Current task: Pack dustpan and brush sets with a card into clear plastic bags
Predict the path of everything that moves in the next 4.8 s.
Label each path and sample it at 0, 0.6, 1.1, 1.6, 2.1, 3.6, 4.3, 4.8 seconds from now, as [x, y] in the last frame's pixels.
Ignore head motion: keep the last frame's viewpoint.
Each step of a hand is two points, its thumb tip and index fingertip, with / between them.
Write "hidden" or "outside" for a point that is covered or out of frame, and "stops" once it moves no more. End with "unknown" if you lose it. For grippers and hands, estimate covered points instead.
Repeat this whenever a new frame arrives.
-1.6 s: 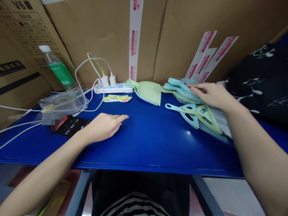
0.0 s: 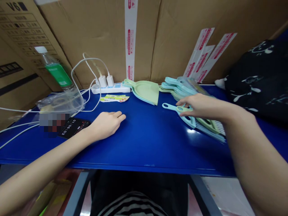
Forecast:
green dustpan: [146, 91] [149, 91] [146, 90] [133, 113] [137, 126] [143, 130] stops
green brush with grey bristles: [211, 124] [209, 126] [202, 128] [190, 126] [160, 113] [136, 124] stops
left hand: [119, 121]/[121, 121] [142, 98]/[142, 101] [141, 98]/[142, 101] [135, 129]/[137, 129] [142, 142]/[143, 142] [118, 115]/[116, 121] [125, 118]/[125, 120] [126, 119]/[127, 120]
right hand: [178, 111]/[174, 108] [169, 106]/[163, 109] [163, 111]/[158, 113] [158, 108]/[148, 107] [147, 115]/[133, 114] [133, 138]/[124, 119] [131, 142]/[121, 122] [131, 140]/[122, 123]

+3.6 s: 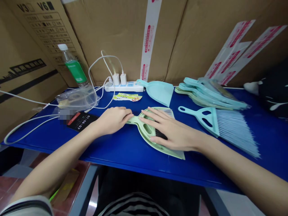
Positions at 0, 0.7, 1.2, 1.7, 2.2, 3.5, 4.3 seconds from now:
yellow-green printed card: [127, 97] [127, 97] [127, 97] [127, 97] [127, 97] [129, 97] [154, 108]
left hand: [131, 114]/[128, 119] [139, 118]/[138, 120] [140, 119]/[140, 119] [137, 120]/[140, 119] [135, 119]/[137, 118] [136, 107]/[135, 109] [145, 121]/[151, 119]
right hand: [147, 139]/[137, 119] [145, 143]/[134, 122] [145, 141]/[135, 122] [144, 143]/[135, 123] [158, 150]/[143, 121] [164, 138]/[168, 142] [172, 135]/[180, 141]

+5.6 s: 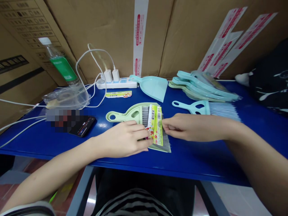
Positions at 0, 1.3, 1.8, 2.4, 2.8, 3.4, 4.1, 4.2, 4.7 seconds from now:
left hand: [149, 148]/[150, 143] [148, 149]/[146, 130] [150, 150]/[147, 131] [145, 147]/[146, 134] [144, 147]/[146, 127] [132, 117]/[131, 115] [128, 116]/[129, 114] [129, 116]/[129, 114] [132, 117]/[132, 115]
right hand: [163, 130]/[173, 135] [153, 127]/[152, 110] [152, 127]/[150, 110] [153, 126]/[150, 110] [152, 125]/[150, 109] [151, 125]/[147, 109] [150, 125]/[147, 109] [151, 125]/[147, 109] [153, 127]/[149, 110]

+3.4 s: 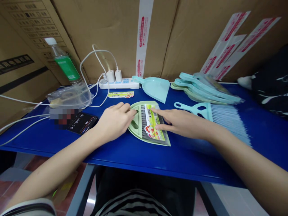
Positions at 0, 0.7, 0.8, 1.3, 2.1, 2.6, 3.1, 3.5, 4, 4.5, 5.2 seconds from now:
green dustpan: [147, 123] [146, 123] [146, 123] [147, 125] [153, 127] [155, 128] [157, 129] stops
green brush with grey bristles: [141, 121] [140, 121] [141, 121] [142, 122] [148, 124] [150, 125] [153, 126] stops
yellow-green printed card: [153, 122] [153, 123] [153, 123] [155, 123] [162, 125] [165, 126] [167, 126] stops
left hand: [134, 117]/[133, 115] [131, 116]/[131, 114] [131, 116]/[131, 114] [134, 117]/[134, 115] [140, 121]/[140, 114] [140, 121]/[142, 115] [133, 116]/[137, 110] [109, 110]/[116, 110] [115, 109]/[111, 112] [106, 105]/[103, 107] [95, 106]/[95, 106]
right hand: [153, 126]/[149, 109] [152, 125]/[149, 109] [153, 125]/[149, 109] [155, 127]/[151, 110] [157, 128]/[155, 113] [166, 111]/[158, 111] [166, 105]/[161, 107] [167, 105]/[165, 110] [168, 106]/[167, 111] [169, 107]/[168, 111] [161, 105]/[159, 106]

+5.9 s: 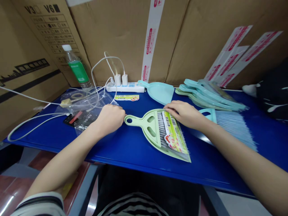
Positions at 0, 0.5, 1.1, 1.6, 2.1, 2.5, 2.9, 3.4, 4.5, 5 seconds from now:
green dustpan: [162, 133] [166, 131] [171, 123] [173, 126] [174, 128] [174, 128] [175, 129] [179, 131] [179, 132] [176, 131]
green brush with grey bristles: [158, 130] [162, 128] [167, 120] [168, 123] [168, 124] [168, 125] [168, 126] [172, 128] [172, 127] [169, 127]
yellow-green printed card: [173, 132] [178, 131] [183, 123] [186, 126] [186, 127] [186, 128] [186, 129] [191, 131] [190, 130] [185, 129]
clear plastic bag: [89, 112] [100, 112] [118, 117] [126, 123] [123, 126] [123, 126] [122, 124] [127, 123] [135, 125] [137, 127]
left hand: [120, 115]/[118, 120] [120, 121]/[121, 123] [131, 140]/[129, 140] [139, 144]/[138, 145] [125, 129]/[133, 136] [124, 132]/[127, 137] [126, 129]/[127, 134] [129, 131]/[142, 136] [134, 133]/[144, 140] [132, 136]/[150, 143]
right hand: [165, 109]/[162, 113] [168, 107]/[167, 113] [181, 101]/[175, 107] [178, 101]/[178, 109] [181, 108]/[178, 112] [180, 109]/[177, 112] [177, 108]/[177, 113] [177, 107]/[179, 113] [177, 104]/[181, 112] [176, 104]/[179, 112]

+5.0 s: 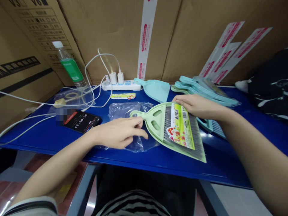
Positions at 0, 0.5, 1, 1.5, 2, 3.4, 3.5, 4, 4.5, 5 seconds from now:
green dustpan: [172, 128] [165, 131] [159, 130] [164, 127] [160, 128] [149, 121] stops
green brush with grey bristles: [165, 125] [158, 127] [153, 127] [159, 123] [154, 125] [144, 118] stops
yellow-green printed card: [180, 126] [172, 129] [166, 129] [172, 125] [168, 126] [156, 120] stops
clear plastic bag: [132, 125] [131, 124] [129, 126] [128, 122] [132, 125] [134, 121] [134, 121] [135, 121] [139, 121] [141, 121]
left hand: [129, 135]/[146, 141] [129, 134]/[143, 139] [133, 118]/[139, 120] [111, 108]/[113, 105] [119, 109]/[126, 103] [114, 110]/[117, 104] stops
right hand: [171, 102]/[175, 109] [165, 104]/[167, 112] [163, 104]/[162, 111] [168, 102]/[169, 109] [166, 101]/[167, 105] [161, 103]/[158, 98] [161, 105]/[158, 97] [160, 111]/[156, 95] [160, 112]/[156, 97] [158, 107]/[160, 102]

